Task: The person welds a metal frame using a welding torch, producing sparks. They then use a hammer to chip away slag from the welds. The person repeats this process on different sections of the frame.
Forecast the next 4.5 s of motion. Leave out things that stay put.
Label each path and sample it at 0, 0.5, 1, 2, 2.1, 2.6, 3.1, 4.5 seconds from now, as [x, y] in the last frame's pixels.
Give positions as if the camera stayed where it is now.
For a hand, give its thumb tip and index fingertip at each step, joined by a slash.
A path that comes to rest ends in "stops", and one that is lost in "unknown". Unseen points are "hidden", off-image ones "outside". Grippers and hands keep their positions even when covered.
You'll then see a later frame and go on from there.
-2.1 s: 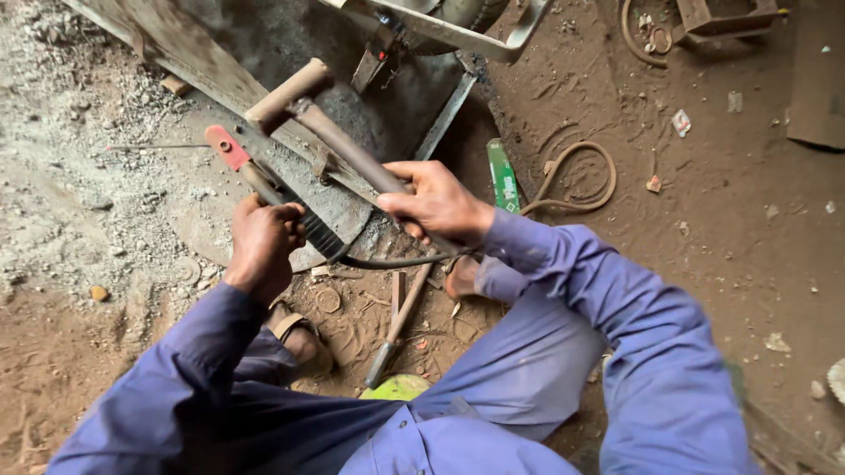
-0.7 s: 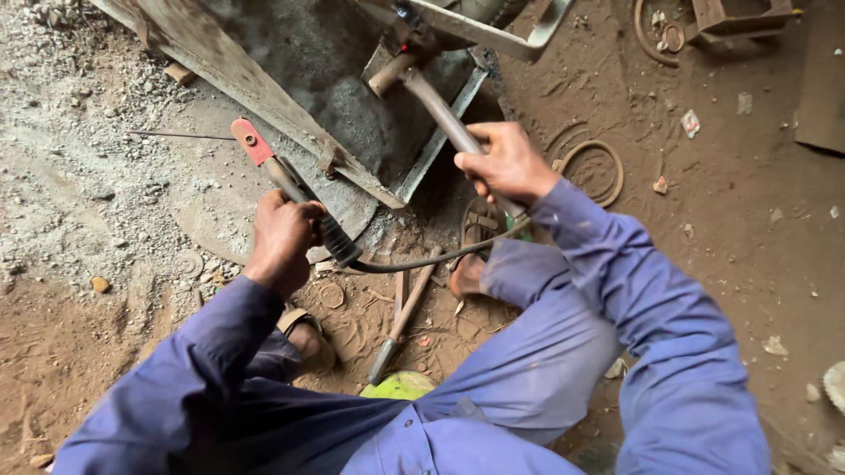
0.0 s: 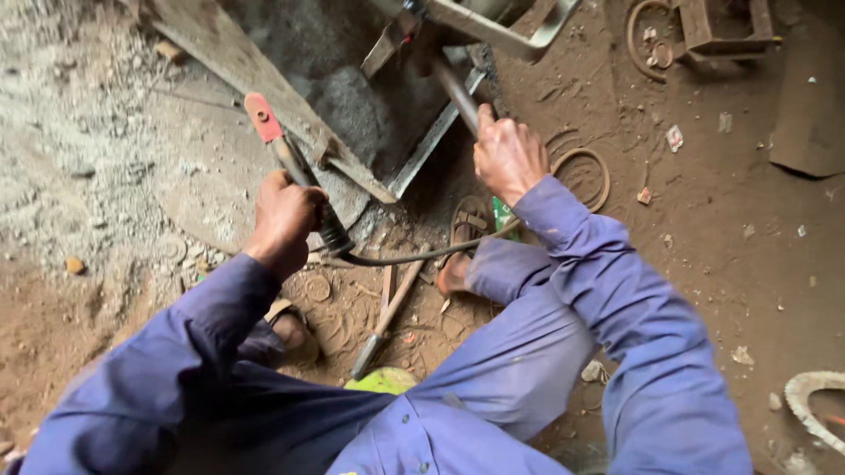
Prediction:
welding electrode holder with red tip: [293, 168] [295, 178] [299, 168] [321, 168] [336, 155] [321, 187] [335, 180] [327, 189]
small hammer: [450, 84] [436, 99] [436, 87] [456, 72] [447, 78] [468, 142] [439, 106] [414, 91]
left hand: [318, 192]/[312, 188] [316, 192]/[312, 187] [324, 188]/[320, 185] [347, 192]/[344, 188] [352, 182]/[349, 172] [341, 211]/[336, 203] [352, 216]/[346, 205] [342, 215]/[338, 207]
right hand: [480, 142]/[485, 107] [466, 132]/[469, 120] [467, 121]/[467, 114] [486, 106]/[486, 93] [469, 111]/[472, 92] [476, 189]/[486, 174] [436, 138]/[434, 142] [417, 106]/[400, 115]

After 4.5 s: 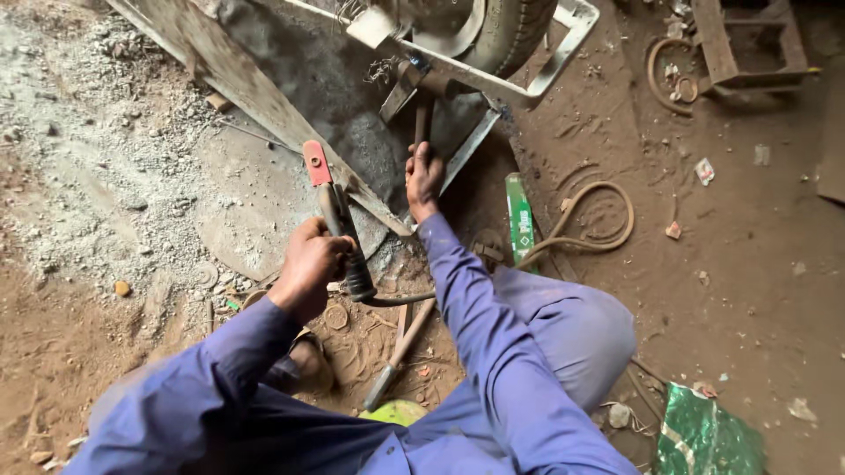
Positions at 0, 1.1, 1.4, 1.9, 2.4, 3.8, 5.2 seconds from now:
welding electrode holder with red tip: [335, 215] [329, 216] [332, 219] [323, 226] [352, 227] [334, 239] [327, 236]
small hammer: [422, 125] [425, 119] [411, 143] [422, 122] [414, 133] [388, 235] [236, 256]
left hand: [348, 238]/[345, 231] [344, 245]/[342, 240] [349, 246]/[345, 240] [339, 249]/[336, 247] [360, 266]/[358, 250] [365, 272]/[356, 261] [367, 280]/[356, 269]
right hand: [425, 139]/[411, 147] [411, 133]/[415, 134] [413, 141]/[414, 151] [404, 131]/[409, 126] [407, 126]/[403, 138] [385, 235]/[393, 242] [311, 69]/[359, 32]

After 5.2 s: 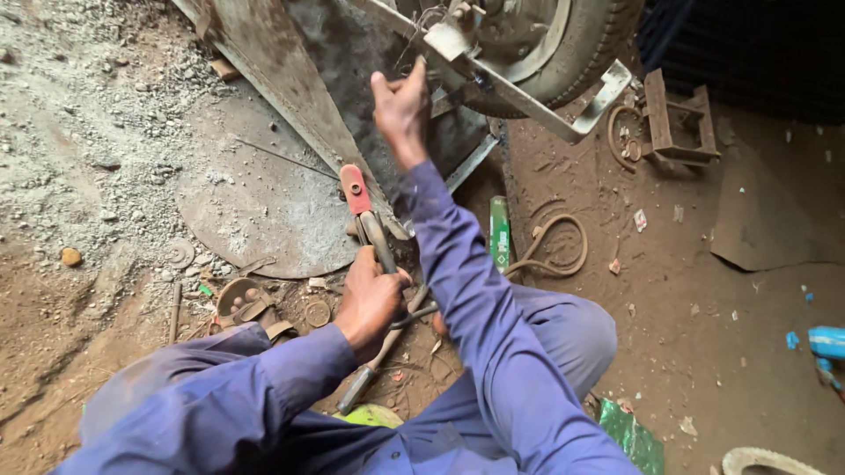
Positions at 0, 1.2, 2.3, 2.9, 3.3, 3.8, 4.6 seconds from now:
welding electrode holder with red tip: [372, 232] [380, 236] [517, 200] [516, 200] [520, 202] [520, 204] [510, 201]
left hand: [405, 280]/[395, 268] [410, 276]/[400, 271] [495, 249]/[504, 227] [494, 250]/[504, 228] [495, 253]/[504, 229] [496, 255]/[504, 226] [486, 249]/[497, 229]
right hand: [374, 73]/[423, 51] [363, 146]/[369, 132] [519, 245]/[511, 231] [518, 245]/[513, 230] [522, 247]/[516, 233] [522, 249]/[516, 233] [510, 242]/[504, 233]

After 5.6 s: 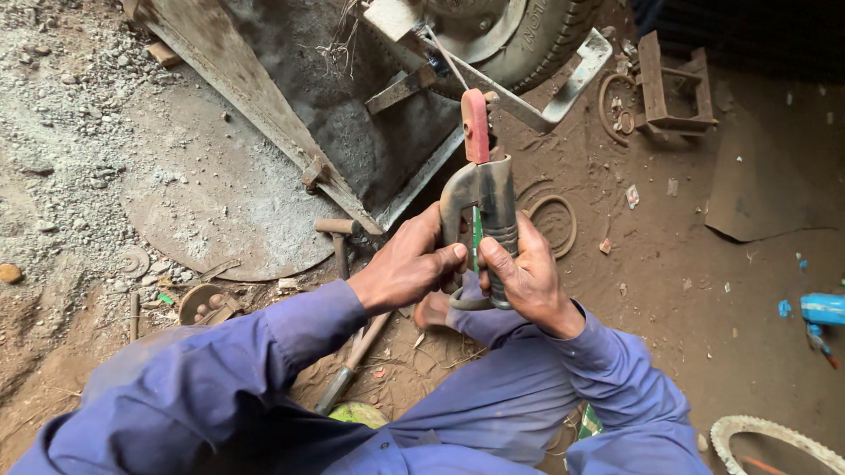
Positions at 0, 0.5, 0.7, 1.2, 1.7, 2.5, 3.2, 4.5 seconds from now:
welding electrode holder with red tip: [486, 193] [487, 194] [485, 193] [484, 194] [486, 193] [484, 195] [644, 283] [680, 262]
long metal bar with black grip: [358, 352] [358, 352] [358, 352] [358, 352] [358, 352] [358, 352] [358, 352] [337, 151]
left hand: [462, 249]/[470, 218] [461, 250]/[469, 217] [462, 250]/[469, 218] [460, 248]/[467, 215] [460, 250]/[466, 207] [459, 253]/[463, 215] [332, 281]/[331, 281] [262, 249]/[258, 232]
right hand: [486, 240]/[483, 233] [485, 243]/[482, 231] [485, 243]/[481, 231] [484, 241]/[480, 230] [482, 242]/[478, 225] [482, 245]/[480, 232] [610, 312]/[625, 269] [643, 287]/[642, 271]

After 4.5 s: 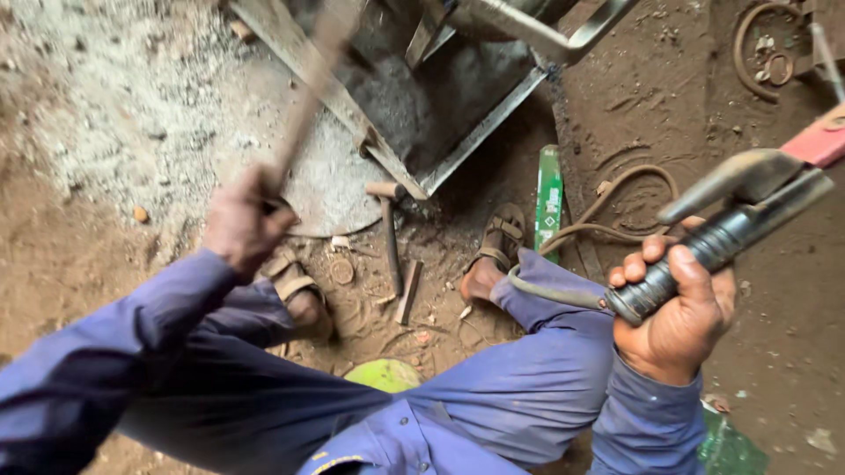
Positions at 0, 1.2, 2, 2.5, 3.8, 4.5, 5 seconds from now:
welding electrode holder with red tip: [746, 218] [671, 200] [653, 198] [642, 196] [619, 199] [600, 187] [599, 192]
long metal bar with black grip: [304, 112] [314, 92] [269, 50] [301, 35] outside outside outside
left hand: [282, 213]/[277, 198] [347, 163]/[343, 126] [275, 131]/[256, 109] [279, 138]/[265, 110] outside outside/[148, 3] outside
right hand: [684, 253]/[689, 233] [624, 246]/[632, 211] [614, 242]/[618, 206] [600, 246]/[610, 210] [588, 248]/[588, 214] [573, 240]/[573, 210] [570, 245]/[574, 219]

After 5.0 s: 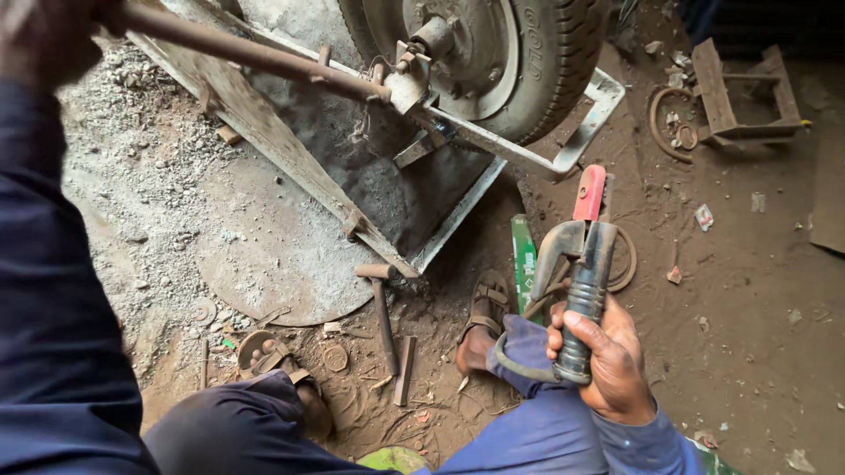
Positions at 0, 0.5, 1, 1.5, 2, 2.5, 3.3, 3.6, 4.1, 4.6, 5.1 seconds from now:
welding electrode holder with red tip: [588, 267] [581, 261] [587, 256] [642, 257] [640, 289] [661, 289] [635, 273] [622, 269] [622, 269] [618, 275] [612, 271]
long metal bar with black grip: [231, 47] [241, 7] [251, 21] [299, 13] [429, 300] [278, 218] [252, 158] [289, 176] [242, 163] [222, 129] [210, 152]
left hand: [115, 37]/[115, 46] [202, 123]/[200, 129] [157, 103]/[150, 116] [289, 44]/[233, 83] [347, 285]/[322, 291] [210, 345]/[184, 301] [177, 232]/[160, 236] [190, 213]/[167, 233] [164, 218]/[139, 242] [161, 180]/[132, 213] [142, 240]/[132, 238]
right hand: [571, 315]/[570, 290] [567, 308]/[562, 294] [571, 299]/[565, 278] [614, 299]/[614, 267] [614, 317]/[613, 291] [636, 324]/[635, 297] [618, 310]/[612, 286] [608, 305]/[603, 279] [605, 307]/[601, 281] [604, 314]/[597, 285] [601, 314]/[594, 284]

